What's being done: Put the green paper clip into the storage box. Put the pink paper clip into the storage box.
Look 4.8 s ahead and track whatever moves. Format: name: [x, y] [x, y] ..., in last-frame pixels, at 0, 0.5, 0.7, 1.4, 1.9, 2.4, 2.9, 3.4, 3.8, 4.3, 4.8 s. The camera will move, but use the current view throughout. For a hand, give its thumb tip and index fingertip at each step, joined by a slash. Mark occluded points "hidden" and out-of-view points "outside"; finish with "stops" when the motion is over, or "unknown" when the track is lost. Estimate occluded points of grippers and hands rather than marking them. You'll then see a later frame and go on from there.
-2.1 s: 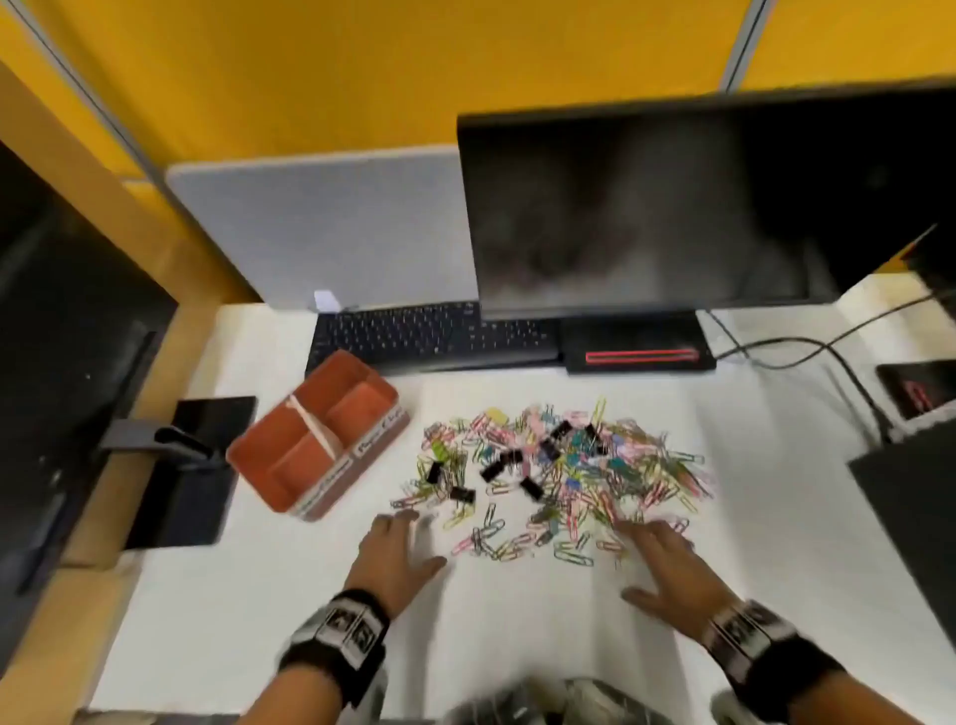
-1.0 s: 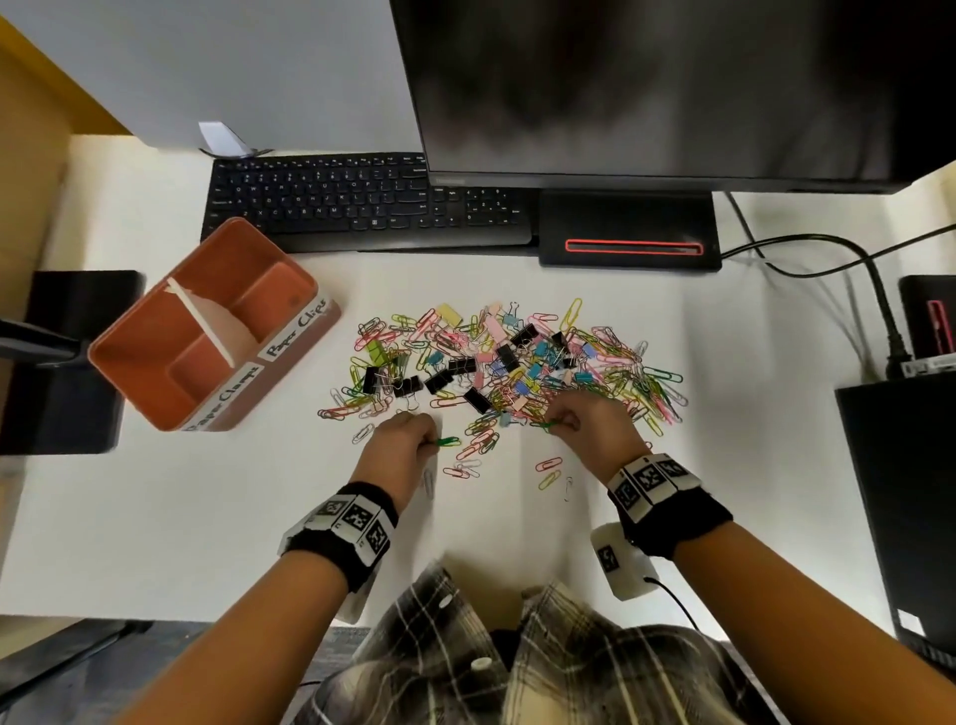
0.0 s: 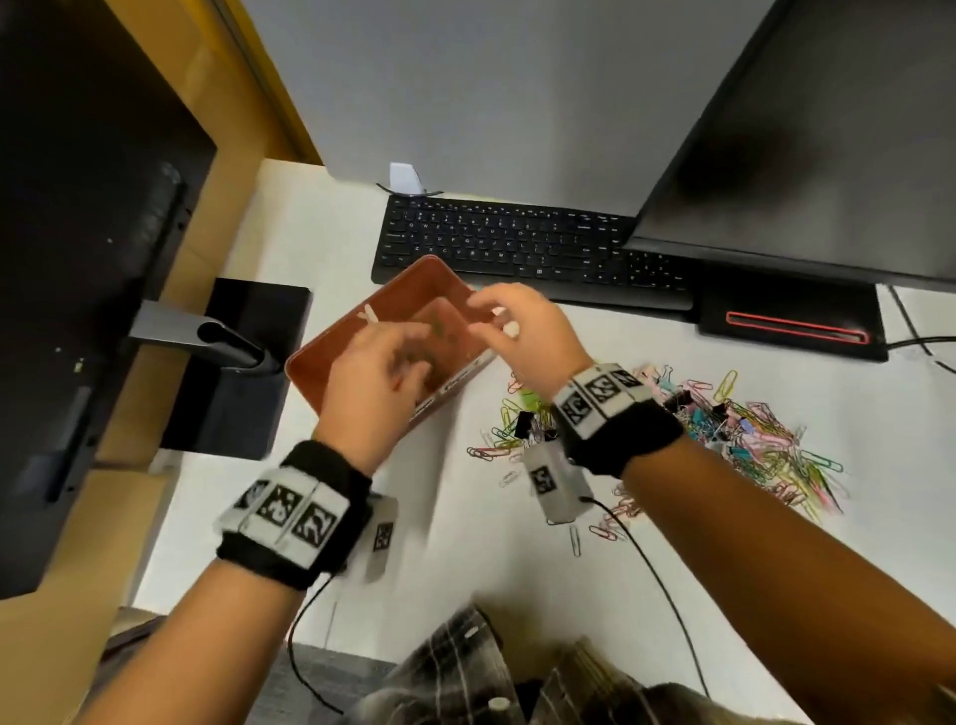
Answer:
pink paper clip: hidden [519, 384] [525, 392] [552, 373] hidden hidden hidden hidden hidden hidden hidden
yellow paper clip: hidden hidden hidden hidden hidden hidden hidden [551, 383] [448, 304] hidden hidden
black binder clip: [534, 435] [534, 435] [534, 435] [534, 435] [534, 435] [534, 435] [534, 435] [534, 435] [531, 441] [528, 448] [499, 403]
left hand: [422, 366]/[431, 335] [496, 445]/[506, 415] [498, 441]/[505, 431] [499, 414]/[500, 414] [445, 357]/[442, 320] [520, 447]/[507, 394] [503, 429]/[511, 404] [510, 417]/[519, 412] [418, 315]/[414, 294] [534, 475]/[542, 434] [508, 444]/[504, 403]
right hand: [471, 327]/[466, 305] [549, 383]/[501, 368] [530, 393]/[517, 390] [560, 371]/[550, 368] [516, 309]/[510, 285] [569, 410]/[554, 385] [557, 419]/[551, 421] [568, 376]/[563, 377] [456, 308]/[455, 293] [559, 467]/[544, 435] [587, 398]/[585, 370]

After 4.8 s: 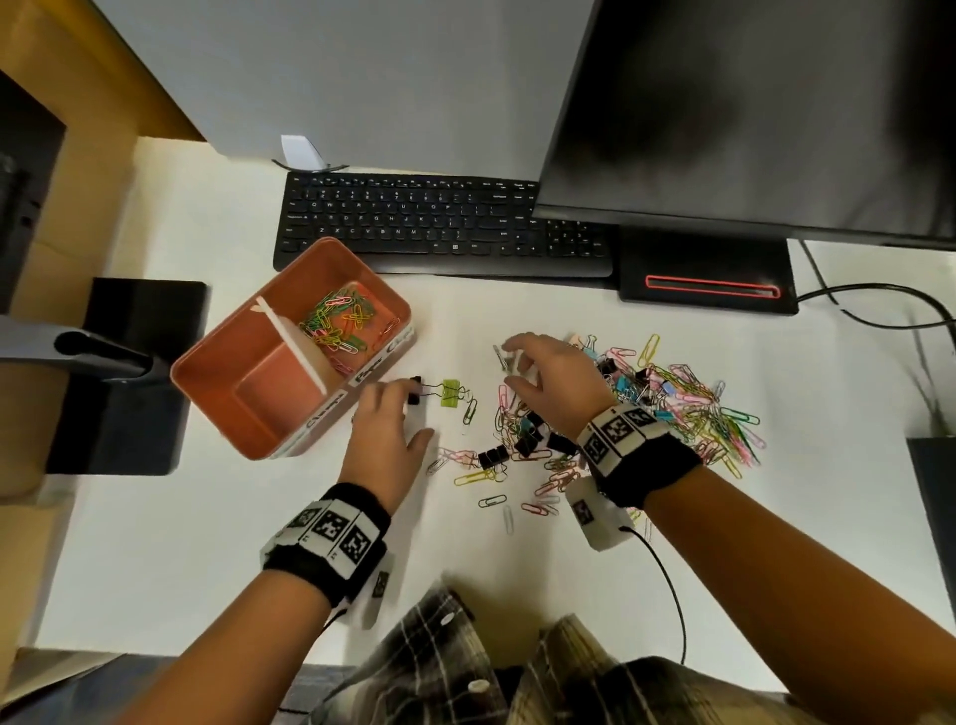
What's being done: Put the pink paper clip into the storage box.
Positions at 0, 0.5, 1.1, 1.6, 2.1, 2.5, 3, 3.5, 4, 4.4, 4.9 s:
silver paper clip: hidden hidden hidden [469, 420] [429, 415] [437, 451] [441, 451] [445, 452] [350, 359] hidden hidden
left hand: [430, 431]/[423, 390] [447, 450]/[453, 441] [464, 431]/[464, 406] [457, 419]/[459, 419] [430, 423]/[426, 422] [436, 460]/[433, 439] [433, 453]/[433, 449] [424, 453]/[430, 453] [352, 369]/[348, 368] [366, 373]/[367, 357] [435, 426]/[442, 391]
right hand: [507, 377]/[504, 348] [550, 429]/[532, 408] [504, 423]/[491, 408] [515, 411]/[494, 397] [508, 429]/[491, 419] [516, 433]/[501, 429] [523, 464]/[518, 426] [521, 436]/[517, 432] [448, 370]/[438, 370] [455, 356]/[445, 340] [588, 415]/[579, 398]

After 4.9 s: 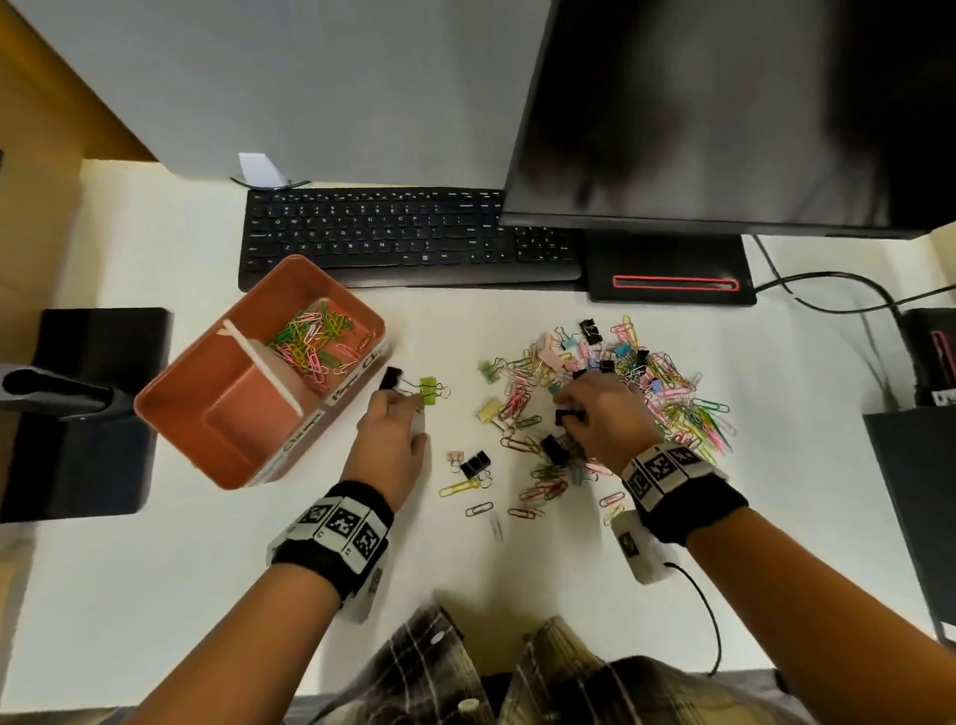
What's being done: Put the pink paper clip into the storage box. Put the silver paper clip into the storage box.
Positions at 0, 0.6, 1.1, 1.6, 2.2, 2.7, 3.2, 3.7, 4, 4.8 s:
yellow paper clip: [457, 487] [457, 487] [457, 487] [466, 491] [486, 507] [485, 495] [504, 529] [456, 450] [292, 317] hidden
pink paper clip: hidden hidden [537, 430] [517, 450] [515, 451] [502, 437] [514, 443] [482, 391] [297, 294] hidden
left hand: [416, 439]/[421, 403] [418, 406]/[418, 406] [403, 424]/[410, 416] [456, 495]/[458, 481] [480, 511]/[480, 493] [471, 495]/[472, 494] [490, 538]/[490, 533] [449, 455]/[449, 455] [294, 327]/[286, 314] [511, 508]/[481, 482]
right hand: [567, 416]/[556, 399] [521, 417]/[526, 414] [535, 433]/[541, 428] [524, 448]/[525, 448] [527, 449]/[522, 445] [509, 435]/[508, 432] [518, 446]/[513, 440] [476, 390]/[480, 395] [303, 310]/[298, 298] [552, 515]/[543, 474]

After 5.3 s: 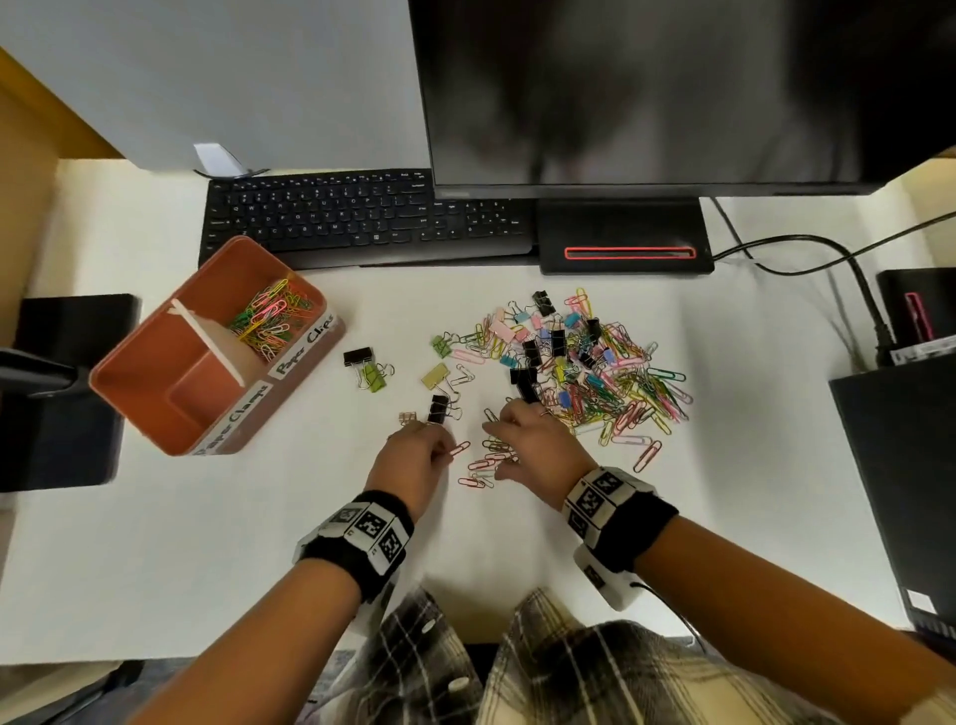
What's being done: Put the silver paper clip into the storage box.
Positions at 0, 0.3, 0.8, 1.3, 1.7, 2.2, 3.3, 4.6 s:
pink paper clip: [457, 448] [472, 462] [484, 456] [461, 453] [459, 463] [211, 282] hidden hidden
dark green paper clip: hidden [491, 427] [498, 444] [489, 424] [489, 423] [245, 295] hidden hidden
light pink paper clip: hidden hidden hidden hidden hidden hidden [456, 379] [486, 380]
left hand: [445, 459]/[452, 448] [458, 469]/[452, 468] [471, 468]/[477, 457] [446, 465]/[447, 459] [451, 468]/[458, 463] [227, 299]/[221, 284] [429, 437]/[431, 433] [465, 388]/[461, 384]
right hand: [498, 472]/[487, 427] [501, 446]/[495, 440] [508, 442]/[497, 434] [500, 420]/[492, 415] [493, 418]/[487, 417] [256, 301]/[246, 286] [463, 377]/[464, 374] [500, 377]/[497, 371]

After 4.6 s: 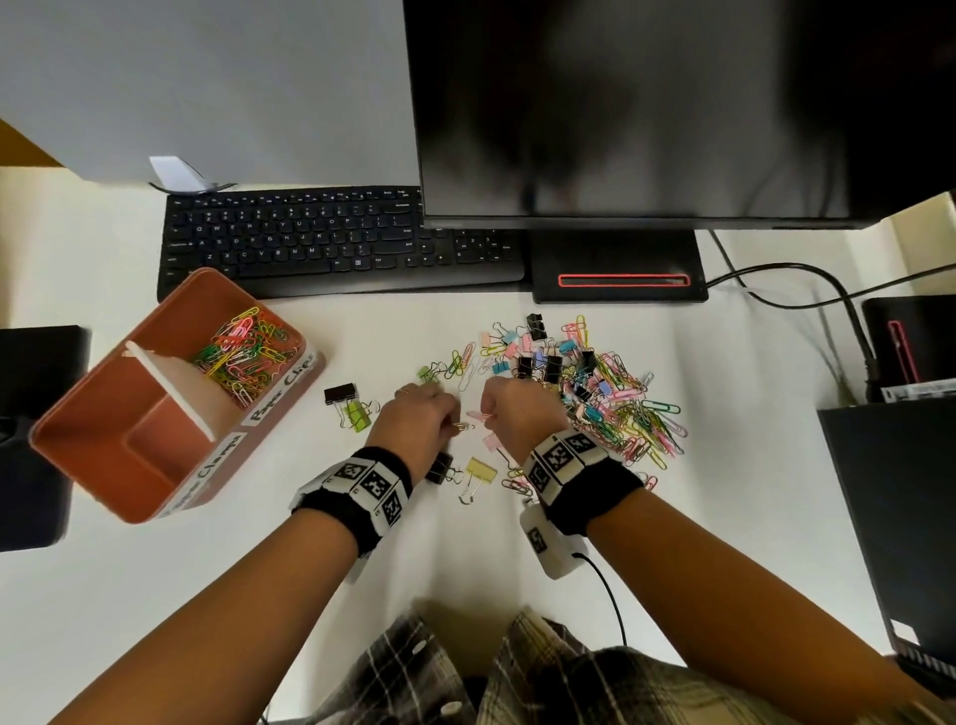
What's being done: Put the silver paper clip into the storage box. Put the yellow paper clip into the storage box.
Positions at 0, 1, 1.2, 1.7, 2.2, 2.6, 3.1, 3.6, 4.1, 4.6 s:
light pink paper clip: [478, 417] [452, 394] [449, 399] [216, 324] hidden hidden hidden hidden hidden hidden
yellow paper clip: hidden hidden hidden hidden hidden [449, 361] [449, 365] [419, 336] [431, 362] [443, 385]
yellow paper clip: hidden hidden hidden hidden hidden [490, 350] [486, 362] [495, 360] [499, 371] [502, 382]
left hand: [456, 426]/[452, 421] [398, 417]/[409, 408] [389, 425]/[404, 407] [201, 329]/[199, 323] [422, 391]/[421, 356] [450, 373]/[455, 357] [440, 370]/[442, 364] [416, 342]/[416, 344] [429, 398]/[432, 368] [431, 385]/[435, 385]
right hand: [493, 414]/[489, 406] [469, 386]/[457, 387] [464, 396]/[455, 395] [226, 329]/[223, 324] [480, 352]/[467, 343] [508, 358]/[487, 343] [503, 352]/[500, 362] [512, 360]/[510, 364] [498, 386]/[498, 387] [505, 381]/[509, 380]

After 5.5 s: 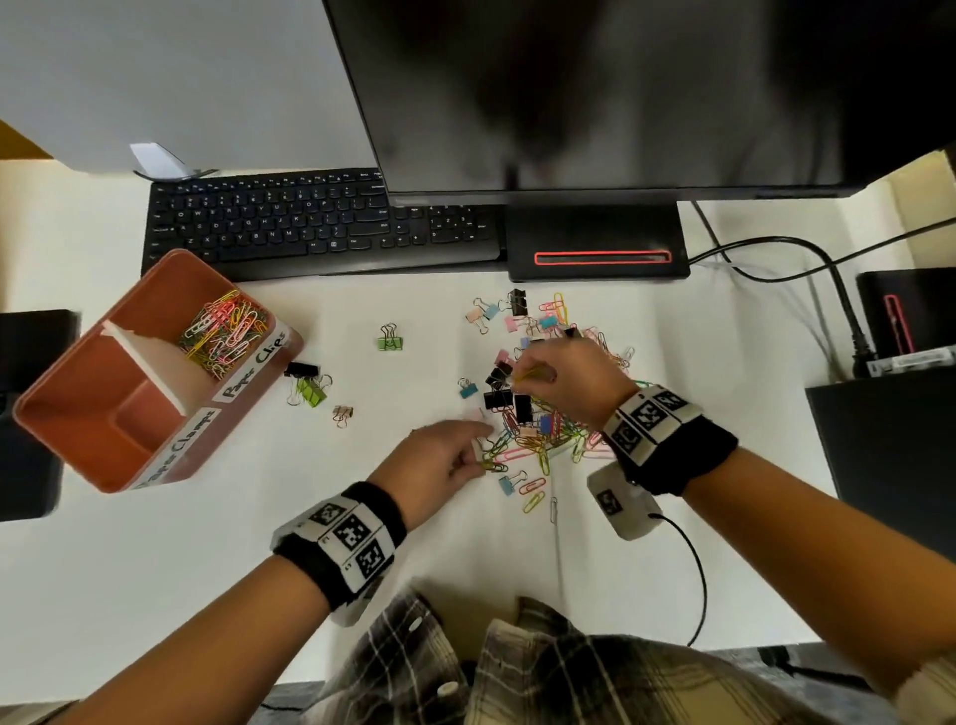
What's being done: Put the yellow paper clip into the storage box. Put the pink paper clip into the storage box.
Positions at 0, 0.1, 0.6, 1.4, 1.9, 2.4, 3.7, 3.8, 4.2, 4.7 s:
left hand: [482, 467]/[496, 429] [497, 483]/[510, 438] [480, 455]/[480, 455] [457, 443]/[460, 437] [450, 428]/[461, 404] [398, 399]/[400, 391] [436, 436]/[428, 433] [422, 434]/[430, 433] [452, 457]/[456, 457] [454, 449]/[458, 449]
right hand: [513, 386]/[517, 381] [527, 429]/[525, 420] [529, 443]/[508, 403] [511, 430]/[511, 412] [511, 427]/[508, 427] [464, 397]/[466, 398] [519, 426]/[515, 414] [521, 419]/[513, 414] [507, 447]/[510, 445] [494, 441]/[487, 428]

